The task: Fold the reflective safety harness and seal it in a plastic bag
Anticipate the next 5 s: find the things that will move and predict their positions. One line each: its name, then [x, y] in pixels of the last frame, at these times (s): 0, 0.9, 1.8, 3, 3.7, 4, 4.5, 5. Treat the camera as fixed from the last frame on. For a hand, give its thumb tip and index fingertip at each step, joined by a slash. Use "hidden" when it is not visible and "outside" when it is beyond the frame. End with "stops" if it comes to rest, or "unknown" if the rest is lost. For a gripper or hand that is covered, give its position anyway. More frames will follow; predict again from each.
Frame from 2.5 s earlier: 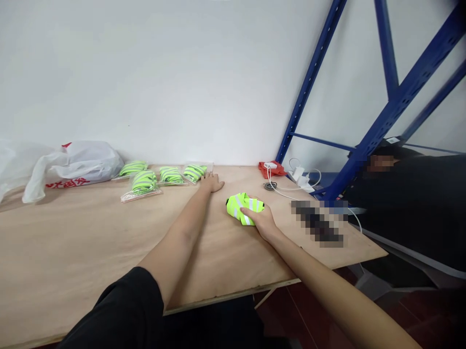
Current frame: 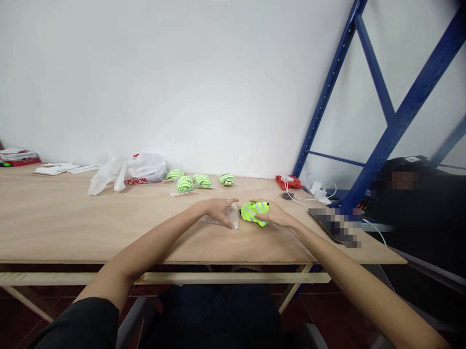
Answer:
neon reflective safety harness: [255, 212] [256, 215] [258, 217] [252, 201] [252, 193] [249, 201] [242, 205] [242, 211]
clear plastic bag: [226, 217] [218, 225] [225, 218] [241, 209] [244, 225] [241, 233] [235, 228] [238, 222]
left hand: [232, 229]/[237, 199] [226, 246]/[240, 207] [231, 232]/[243, 201] [250, 217]/[255, 198] [250, 198]/[254, 194] [250, 200]/[253, 199] [248, 204]/[246, 199] [248, 202]/[245, 182]
right hand: [255, 217]/[250, 203] [254, 219]/[253, 209] [258, 223]/[251, 213] [252, 207]/[248, 189] [246, 188]/[242, 177] [245, 196]/[241, 186] [243, 198]/[238, 184] [246, 198]/[235, 194]

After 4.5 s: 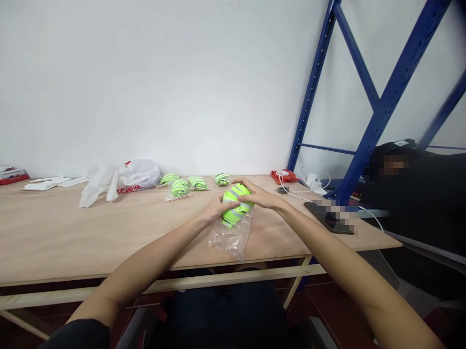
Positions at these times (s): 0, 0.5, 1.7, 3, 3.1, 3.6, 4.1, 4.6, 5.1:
neon reflective safety harness: [236, 205] [235, 210] [230, 218] [224, 206] [223, 206] [228, 208] stops
clear plastic bag: [231, 228] [233, 222] [229, 214] [224, 202] [223, 202] [228, 204] stops
left hand: [241, 202]/[240, 197] [241, 201]/[238, 181] [234, 189]/[238, 193] [215, 175]/[220, 186] [215, 175]/[221, 183] [220, 180]/[220, 192] [219, 183]/[218, 193] [220, 183]/[223, 190] [218, 183]/[218, 186]
right hand: [236, 197]/[231, 183] [238, 197]/[227, 193] [236, 207]/[226, 203] [235, 182]/[234, 177] [235, 181]/[234, 183] [240, 183]/[239, 185] stops

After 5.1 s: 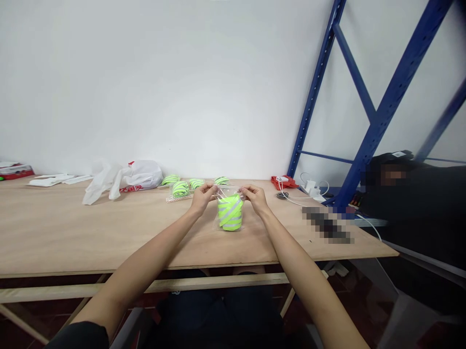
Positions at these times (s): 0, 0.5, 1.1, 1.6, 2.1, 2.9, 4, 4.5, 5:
neon reflective safety harness: [230, 212] [231, 213] [231, 212] [231, 213] [229, 214] [233, 220] [244, 187] stops
clear plastic bag: [230, 208] [231, 209] [231, 208] [231, 209] [229, 212] [232, 219] [244, 187] stops
left hand: [219, 186]/[219, 189] [219, 186]/[218, 189] [218, 186]/[217, 189] [222, 187]/[220, 191] [226, 190]/[224, 192] [227, 198]/[230, 198] [211, 215]/[214, 213] [210, 210]/[211, 204] [208, 208]/[209, 204]
right hand: [240, 188]/[240, 190] [239, 190]/[240, 190] [239, 190]/[239, 190] [237, 190]/[237, 192] [235, 191]/[234, 193] [235, 201]/[236, 203] [240, 207]/[242, 208] [241, 203]/[241, 204] [242, 203]/[241, 204]

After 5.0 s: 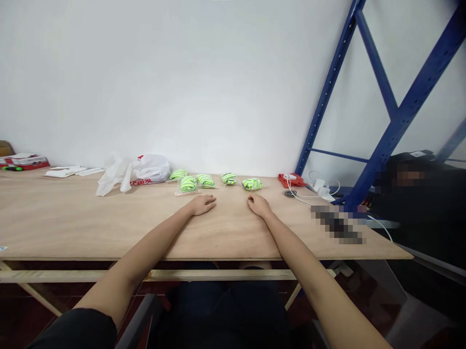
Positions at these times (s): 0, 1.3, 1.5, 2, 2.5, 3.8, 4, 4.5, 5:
bagged neon harness: [188, 184] [188, 184] [188, 184] [188, 184] [189, 183] [201, 177] stops
bagged neon harness: [205, 180] [205, 180] [205, 180] [205, 180] [205, 180] [205, 180] [205, 180] [216, 171] [216, 174]
left hand: [216, 203]/[216, 199] [213, 203]/[216, 200] [213, 203]/[216, 200] [213, 202]/[216, 199] [204, 191]/[199, 182] [215, 179]/[212, 175] [214, 178]/[211, 174] [219, 181]/[220, 181] [217, 181]/[220, 175]
right hand: [249, 200]/[248, 200] [249, 201]/[246, 199] [249, 201]/[246, 199] [249, 201]/[246, 200] [249, 200]/[246, 200] [246, 184]/[249, 179] [242, 175]/[244, 174] [230, 176]/[235, 174] [246, 177]/[242, 176]

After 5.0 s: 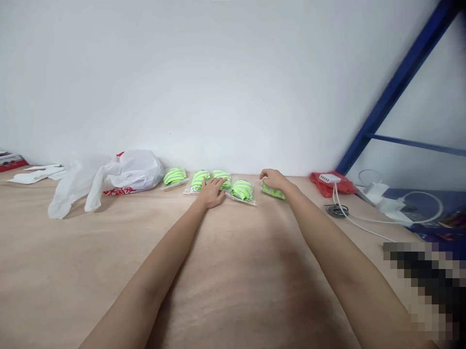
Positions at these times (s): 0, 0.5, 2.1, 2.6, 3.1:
neon reflective safety harness: [274, 190] [271, 191] [262, 181] stops
clear plastic bag: [274, 191] [272, 193] [262, 183] stops
left hand: [224, 189]/[228, 179] [244, 198]/[247, 190] [192, 178]/[191, 168] [178, 188]/[180, 182] [175, 191]/[177, 185]
right hand: [266, 182]/[260, 179] [263, 188]/[266, 180] [271, 193]/[274, 182] [277, 201]/[276, 191] [279, 203]/[277, 196]

